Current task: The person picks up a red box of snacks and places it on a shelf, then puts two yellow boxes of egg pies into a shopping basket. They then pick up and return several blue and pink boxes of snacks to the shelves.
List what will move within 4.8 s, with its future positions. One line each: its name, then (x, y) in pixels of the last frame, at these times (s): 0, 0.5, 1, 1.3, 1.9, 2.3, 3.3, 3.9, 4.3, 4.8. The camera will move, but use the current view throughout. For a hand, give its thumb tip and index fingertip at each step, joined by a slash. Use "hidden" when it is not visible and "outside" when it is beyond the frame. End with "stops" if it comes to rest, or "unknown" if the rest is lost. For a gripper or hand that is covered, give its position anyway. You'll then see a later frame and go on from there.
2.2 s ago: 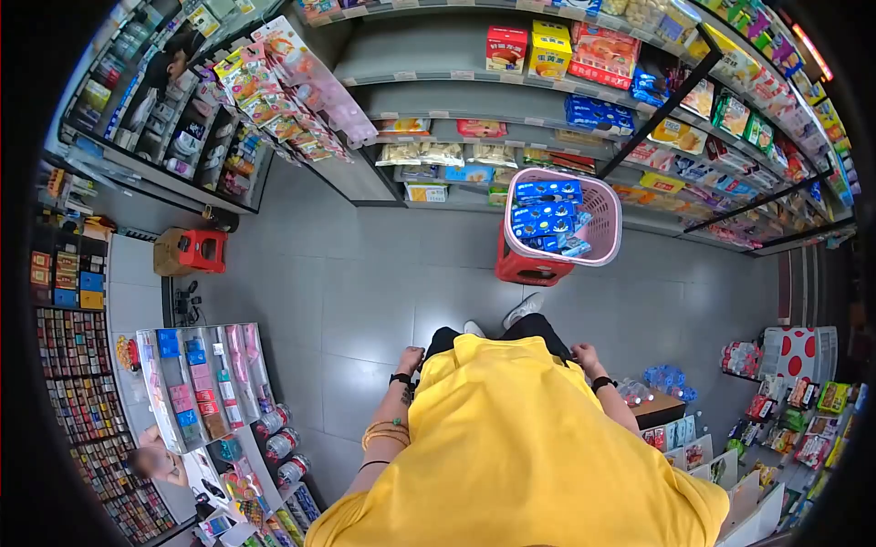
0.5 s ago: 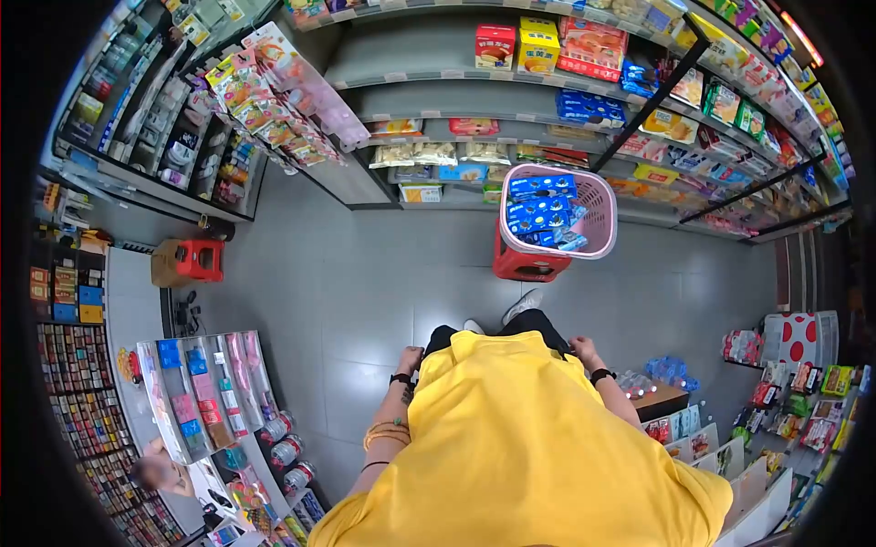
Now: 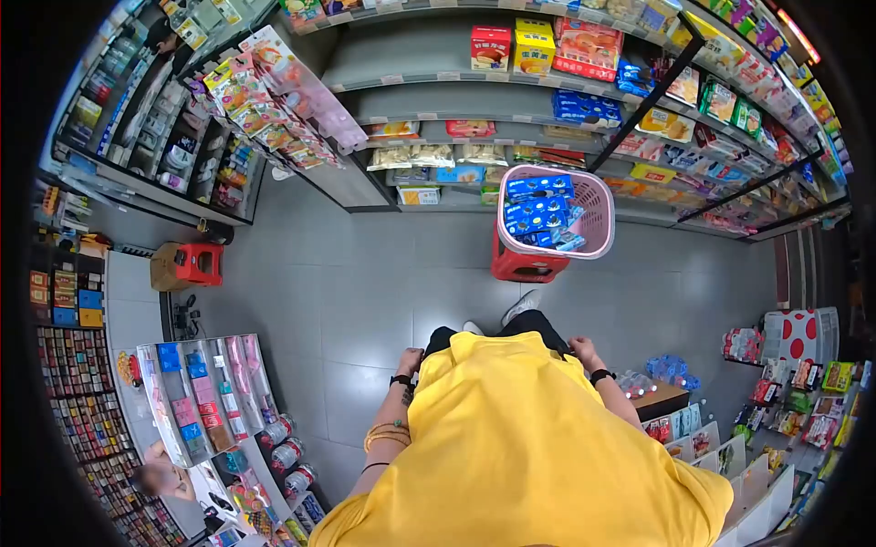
left hand: (422, 348)/(423, 357) (423, 349)/(425, 357) (425, 350)/(426, 358) (425, 350)/(427, 358) (423, 352)/(423, 358) (421, 353)/(422, 358) (457, 327)/(457, 329) (452, 345)/(450, 348) (441, 349)/(441, 352) (436, 357)/(435, 360)
right hand: (569, 340)/(568, 341) (570, 341)/(569, 342) (571, 341)/(570, 343) (571, 343)/(570, 345) (575, 343)/(573, 344) (582, 349)/(581, 352) (612, 288)/(611, 292) (573, 221)/(575, 190) (565, 220)/(563, 184) (561, 222)/(564, 189)

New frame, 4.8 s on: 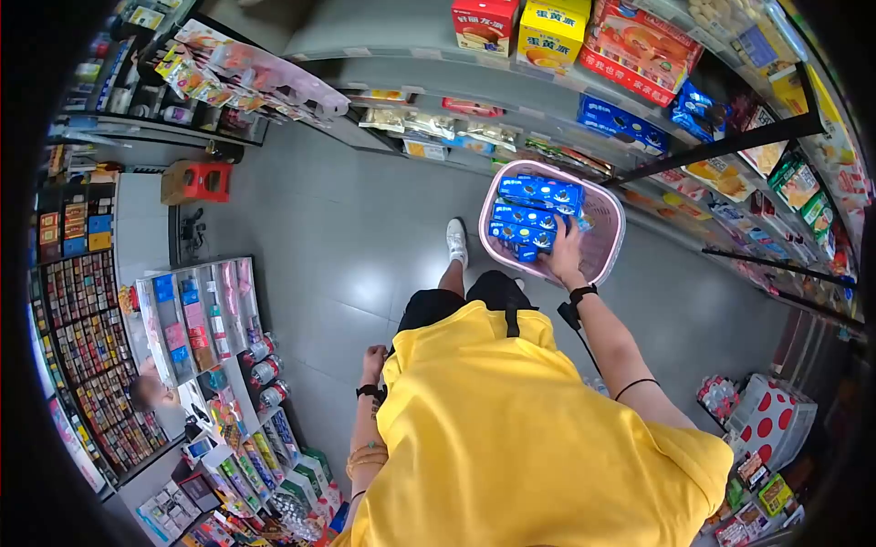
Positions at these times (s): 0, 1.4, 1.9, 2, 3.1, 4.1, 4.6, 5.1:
blue Oreo box: (541, 191) (536, 191) (559, 194) (560, 195) (509, 85) (505, 81) (510, 81) (523, 83)
right hand: (543, 254)/(559, 217) (558, 215)/(571, 190) (590, 199)/(598, 195) (599, 199)/(601, 199) (534, 100)/(555, 84) (538, 95)/(531, 77) (547, 92)/(541, 77) (548, 201)/(539, 189)

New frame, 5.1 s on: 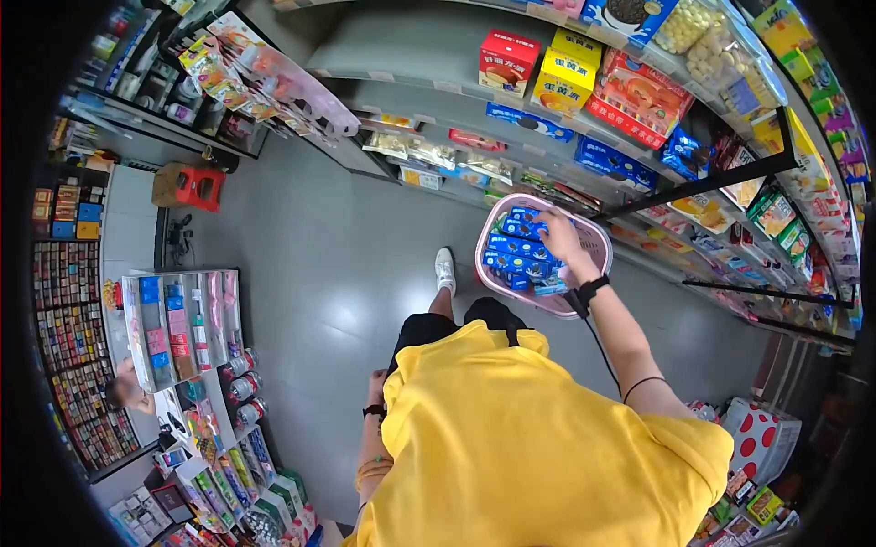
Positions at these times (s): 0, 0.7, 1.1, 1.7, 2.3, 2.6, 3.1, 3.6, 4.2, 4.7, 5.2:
blue Oreo box with pink marking: (532, 224) (539, 224) (519, 204) (525, 129) (524, 126) (520, 123) (510, 120) (525, 108) (514, 122) (531, 126) (531, 126)
left hand: (388, 370)/(387, 371) (385, 361)/(385, 361) (386, 364)/(386, 366) (387, 370)/(388, 370) (387, 368)/(387, 368) (385, 367)/(386, 368) (395, 373)/(396, 375) (401, 378)/(401, 380) (398, 370)/(398, 371) (399, 370)/(399, 371) (388, 351)/(390, 365)
right hand: (546, 233)/(539, 221) (555, 260)/(549, 241) (558, 222)/(561, 200) (560, 159)/(565, 136) (561, 147)/(563, 117) (554, 146)/(548, 110) (526, 143)/(520, 105) (547, 134)/(540, 104) (531, 146)/(521, 114) (521, 268)/(520, 264) (554, 294)/(560, 268)

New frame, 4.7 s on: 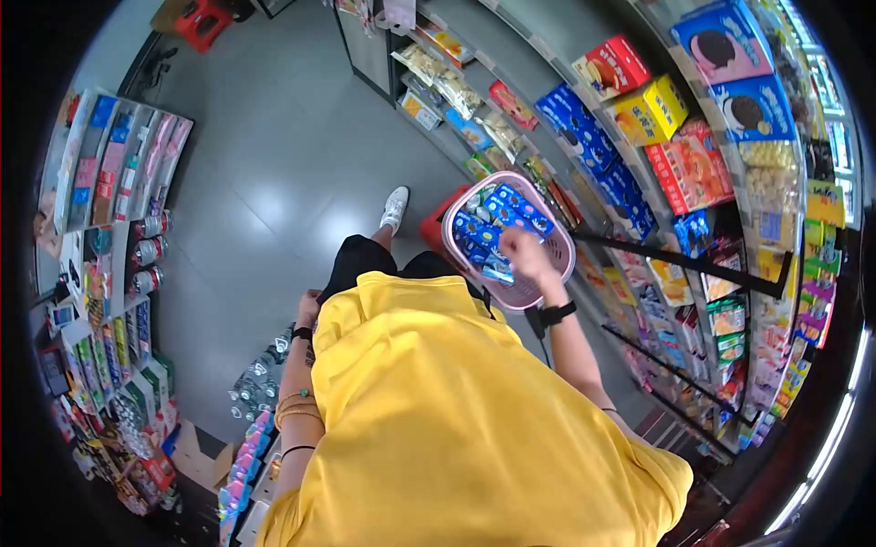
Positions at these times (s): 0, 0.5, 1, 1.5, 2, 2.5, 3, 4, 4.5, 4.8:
blue and yellow-green Oreo box: (487, 232) (487, 232) (500, 234) (509, 231) (547, 152) (571, 118) (579, 122) (578, 128) stops
left hand: (321, 293)/(319, 293) (322, 270)/(317, 284) (312, 293)/(305, 297) (320, 286)/(315, 287) (320, 291)/(315, 292) (319, 307)/(316, 306) (324, 300)/(319, 300) (322, 299)/(320, 300) (318, 300)/(316, 300) (319, 291)/(316, 289)
right hand: (505, 246)/(506, 242) (513, 284)/(531, 263) (518, 254)/(532, 245) (561, 248)/(556, 239) (556, 207)/(561, 178) (592, 156)/(605, 134) (590, 154)/(607, 148) (594, 158)/(613, 140) (583, 185)/(611, 170) (637, 308)/(614, 279)

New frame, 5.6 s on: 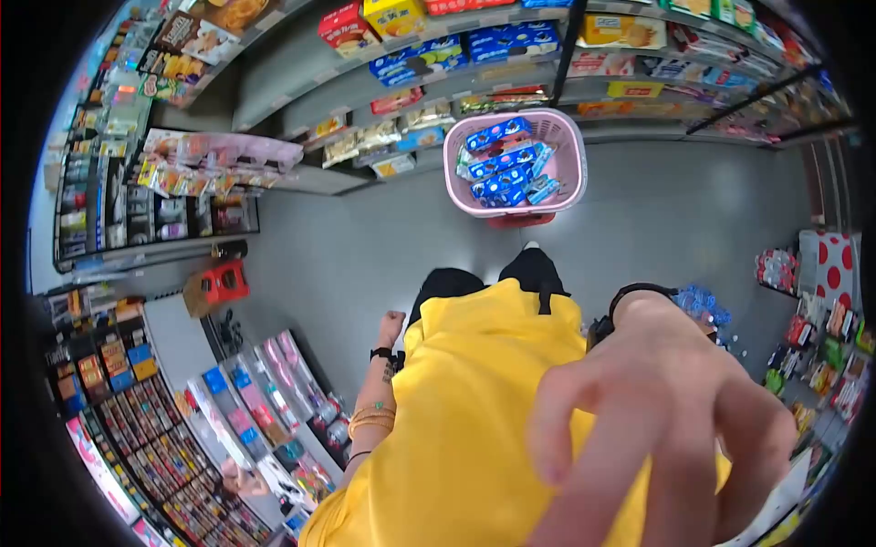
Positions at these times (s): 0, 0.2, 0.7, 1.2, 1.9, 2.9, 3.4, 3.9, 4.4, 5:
left hand: (403, 314)/(402, 316) (387, 306)/(385, 306) (368, 372)/(362, 374) (375, 319)/(375, 312) (372, 363)/(373, 368) (365, 332)/(366, 337) (367, 333)/(369, 336) (362, 367)/(363, 371) (366, 354)/(367, 356) (365, 364)/(366, 370)
right hand: (631, 471)/(555, 449) (409, 397)/(378, 351) (533, 365)/(531, 366) (518, 347)/(519, 345) (516, 379)/(515, 381) (537, 357)/(538, 356) (529, 368)/(529, 365) (532, 379)/(533, 376) (541, 381)/(540, 379) (539, 388)/(538, 387)

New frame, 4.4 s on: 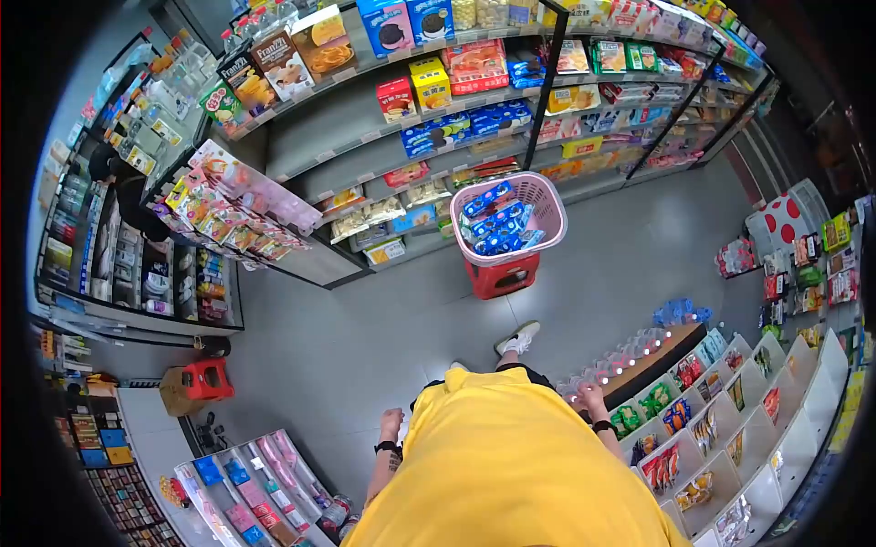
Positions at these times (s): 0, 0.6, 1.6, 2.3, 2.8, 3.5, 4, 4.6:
left hand: (401, 409)/(402, 412) (402, 419)/(404, 425) (408, 412)/(409, 415) (407, 399)/(407, 403) (411, 400)/(412, 401) (411, 397)/(411, 402) (410, 396)/(411, 401) (404, 387)/(403, 393)
right hand: (579, 386)/(578, 386) (581, 390)/(579, 391) (561, 396)/(560, 400) (560, 380)/(558, 379) (561, 385)/(560, 382) (557, 380)/(557, 377) (554, 380)/(554, 378) (551, 382)/(550, 381)

